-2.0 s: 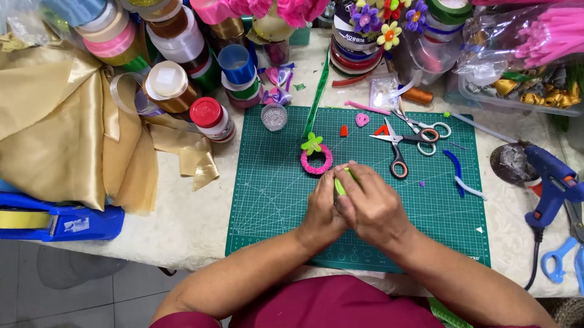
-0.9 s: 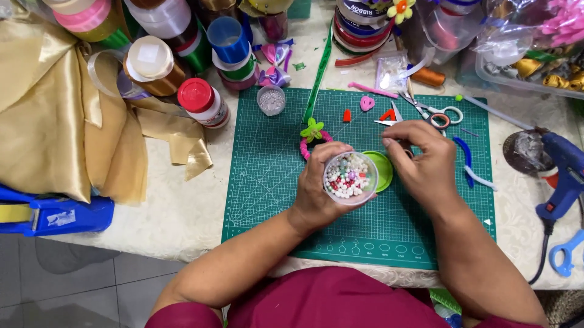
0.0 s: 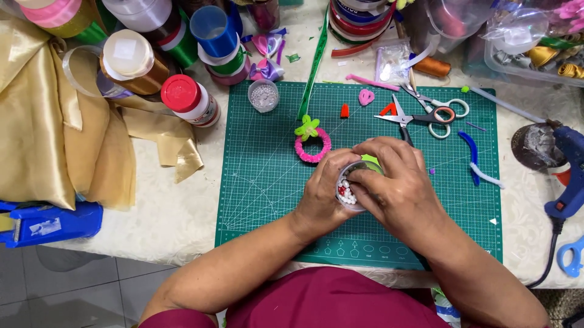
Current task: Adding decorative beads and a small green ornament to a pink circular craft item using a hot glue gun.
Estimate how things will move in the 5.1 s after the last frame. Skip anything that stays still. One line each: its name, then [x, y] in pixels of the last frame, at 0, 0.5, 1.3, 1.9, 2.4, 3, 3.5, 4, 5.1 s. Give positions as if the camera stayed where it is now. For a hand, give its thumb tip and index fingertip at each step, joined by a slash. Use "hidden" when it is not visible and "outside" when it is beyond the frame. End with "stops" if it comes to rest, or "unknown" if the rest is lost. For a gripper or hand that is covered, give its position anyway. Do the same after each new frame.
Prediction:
clear plastic cup of beads: [354, 185] [353, 183] [356, 181] [355, 181] [355, 181] [355, 185] [355, 185] [357, 184] [304, 49]
left hand: [375, 197]/[357, 158] [374, 194]/[350, 155] [372, 192]/[354, 157] [371, 194]/[350, 155] [373, 193]/[351, 157] [374, 195]/[358, 159] [376, 193]/[356, 158] [372, 199]/[351, 158] [329, 73]/[294, 21]
right hand: [349, 180]/[352, 176] [361, 181]/[362, 172] [366, 180]/[368, 171] [364, 178]/[367, 173] [364, 177]/[362, 170] [355, 172]/[358, 170] [357, 174]/[361, 171] [394, 160]/[392, 162] [392, 147]/[397, 140]

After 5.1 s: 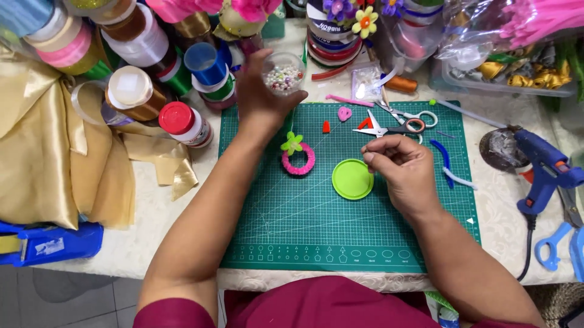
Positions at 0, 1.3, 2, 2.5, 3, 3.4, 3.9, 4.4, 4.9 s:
pink fuzzy ring with green flower: [297, 155] [297, 155] [299, 158] [302, 158] [304, 161] [305, 167] [305, 168] [302, 160] [304, 158]
left hand: [306, 94]/[272, 52] [287, 150]/[287, 140] [294, 151]/[295, 146] [297, 153]/[298, 147] [302, 156]/[299, 150] [302, 157]/[298, 153] [301, 157]/[299, 153] [298, 152]/[297, 142] [305, 156]/[309, 148]
right hand: [365, 155]/[368, 148] [321, 153]/[316, 146] [303, 152]/[299, 136] [303, 152]/[303, 137] [304, 154]/[307, 139] [305, 156]/[307, 140] [305, 156]/[301, 153] [310, 148]/[309, 147] [309, 150]/[306, 147]

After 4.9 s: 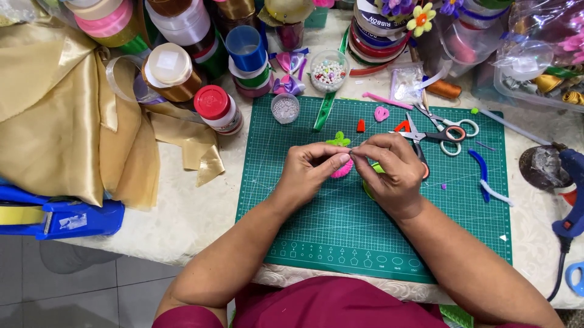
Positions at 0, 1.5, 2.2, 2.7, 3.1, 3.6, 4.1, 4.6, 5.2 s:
blue hot glue gun: [574, 182] [574, 182] [574, 182] outside outside [471, 211] [416, 210] [414, 206] [413, 205]
small blue-green bead: [350, 151] hidden [344, 159] [342, 162] [343, 165] [342, 160] [346, 166] stops
left hand: [348, 156]/[352, 148] [348, 162]/[351, 156] [341, 160]/[345, 157] [339, 163]/[344, 158] [339, 168]/[343, 162] [340, 163]/[344, 155] [344, 168]/[348, 161] stops
right hand: [354, 150]/[353, 147] [352, 160]/[352, 157] [452, 217]/[466, 213] [566, 213]/outside outside [454, 222]/[454, 202] [403, 222]/[408, 206] [401, 216]/[400, 222] [402, 216]/[401, 229]

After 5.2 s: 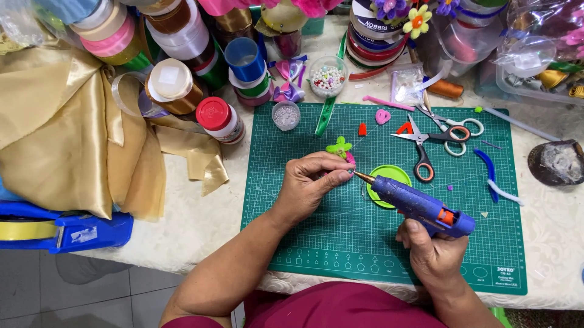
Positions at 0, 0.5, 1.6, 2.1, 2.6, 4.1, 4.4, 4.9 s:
blue hot glue gun: [420, 208] [420, 208] [565, 199] outside outside stops
small blue-green bead: [351, 172] [351, 172] [332, 158] [317, 147] [339, 154] hidden hidden hidden
left hand: [349, 176]/[353, 168] [349, 176]/[353, 167] [328, 160]/[332, 154] [316, 150]/[320, 145] [337, 156]/[338, 149] stops
right hand: [409, 219]/[409, 232] [408, 219]/[408, 233] [539, 205]/[543, 203] outside/[578, 196] [551, 192]/[568, 184] [348, 168]/[357, 155] [344, 169]/[356, 155] [342, 171]/[357, 155]

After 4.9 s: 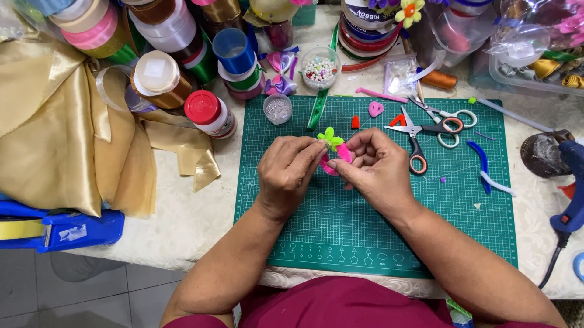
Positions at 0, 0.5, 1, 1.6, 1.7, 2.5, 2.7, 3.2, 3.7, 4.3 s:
left hand: [323, 146]/[324, 143] [323, 147]/[324, 143] [323, 147]/[324, 143] [312, 141]/[319, 125] [321, 146]/[328, 131] [336, 153]/[337, 134] [335, 154]/[337, 136] stops
right hand: [333, 163]/[347, 147] [333, 164]/[346, 149] [330, 165]/[344, 151] [343, 155]/[348, 143] [341, 157]/[346, 144] [338, 154]/[338, 139] stops

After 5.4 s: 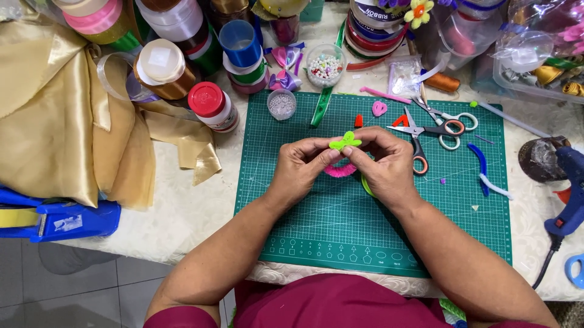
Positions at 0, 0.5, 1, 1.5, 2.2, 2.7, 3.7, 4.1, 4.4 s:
pink fuzzy ring with green flower: [341, 156] [341, 157] [341, 156] [342, 157] [339, 153] [331, 156] [338, 159] [346, 167] [347, 172]
small blue-green bead: hidden hidden hidden hidden [342, 144] hidden hidden [348, 159] [351, 165]
left hand: [341, 149]/[344, 136] [343, 149]/[346, 137] [342, 149]/[345, 138] [343, 150]/[346, 139] [335, 144]/[338, 126] [337, 148]/[335, 133] [338, 151]/[338, 136] [348, 166]/[346, 133] [348, 172]/[343, 134]
right hand: [341, 150]/[344, 140] [343, 147]/[346, 140] [343, 147]/[346, 139] [345, 148]/[348, 141] [356, 139]/[353, 137] [347, 145]/[345, 145] [365, 131]/[349, 132] [356, 140]/[348, 134] [358, 150]/[354, 136]

